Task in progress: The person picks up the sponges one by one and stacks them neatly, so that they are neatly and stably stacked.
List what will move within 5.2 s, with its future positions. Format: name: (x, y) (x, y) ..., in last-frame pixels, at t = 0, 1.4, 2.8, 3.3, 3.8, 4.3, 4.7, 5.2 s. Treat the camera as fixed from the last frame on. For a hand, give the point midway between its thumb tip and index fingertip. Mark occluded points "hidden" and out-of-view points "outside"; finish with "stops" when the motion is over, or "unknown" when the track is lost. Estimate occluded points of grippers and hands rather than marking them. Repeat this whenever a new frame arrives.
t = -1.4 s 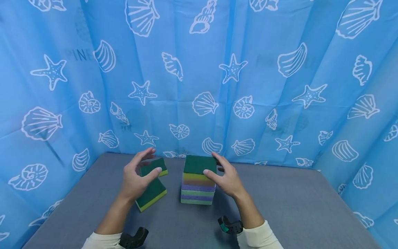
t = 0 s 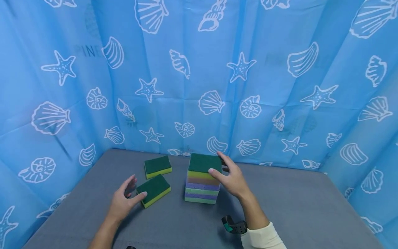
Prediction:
yellow sponge with green top: (154, 190) (152, 189) (155, 172) (161, 165) (170, 159) (182, 156) (193, 154) (200, 154)
left hand: (143, 182) (148, 188) (147, 172) (154, 163) (163, 158) (174, 154) (185, 151) (192, 150)

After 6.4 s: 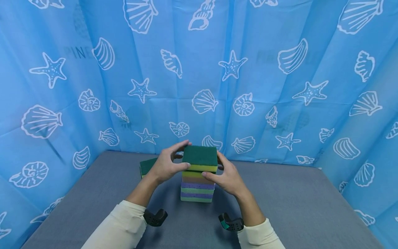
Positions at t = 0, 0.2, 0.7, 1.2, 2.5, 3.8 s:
left hand: (194, 152) (194, 152) (194, 152) (194, 151) (195, 151) (159, 149)
right hand: (211, 161) (211, 162) (210, 161) (218, 153) (214, 153) (213, 153)

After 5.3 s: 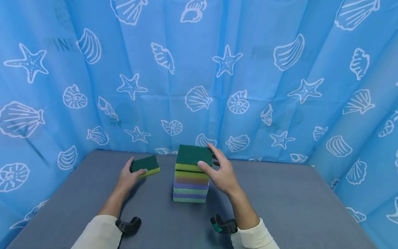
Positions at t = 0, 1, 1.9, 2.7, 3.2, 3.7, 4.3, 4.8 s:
yellow sponge with green top: (146, 166) (149, 167) (149, 160) (150, 150) (156, 140) (167, 139) (180, 143) (189, 146)
left hand: (142, 164) (143, 167) (143, 158) (143, 149) (148, 139) (160, 138) (173, 140) (182, 142)

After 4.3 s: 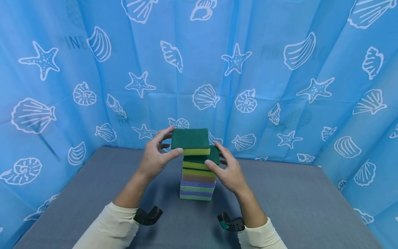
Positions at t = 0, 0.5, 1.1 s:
yellow sponge with green top: (190, 142) (199, 145) (203, 147)
left hand: (182, 138) (191, 140) (194, 142)

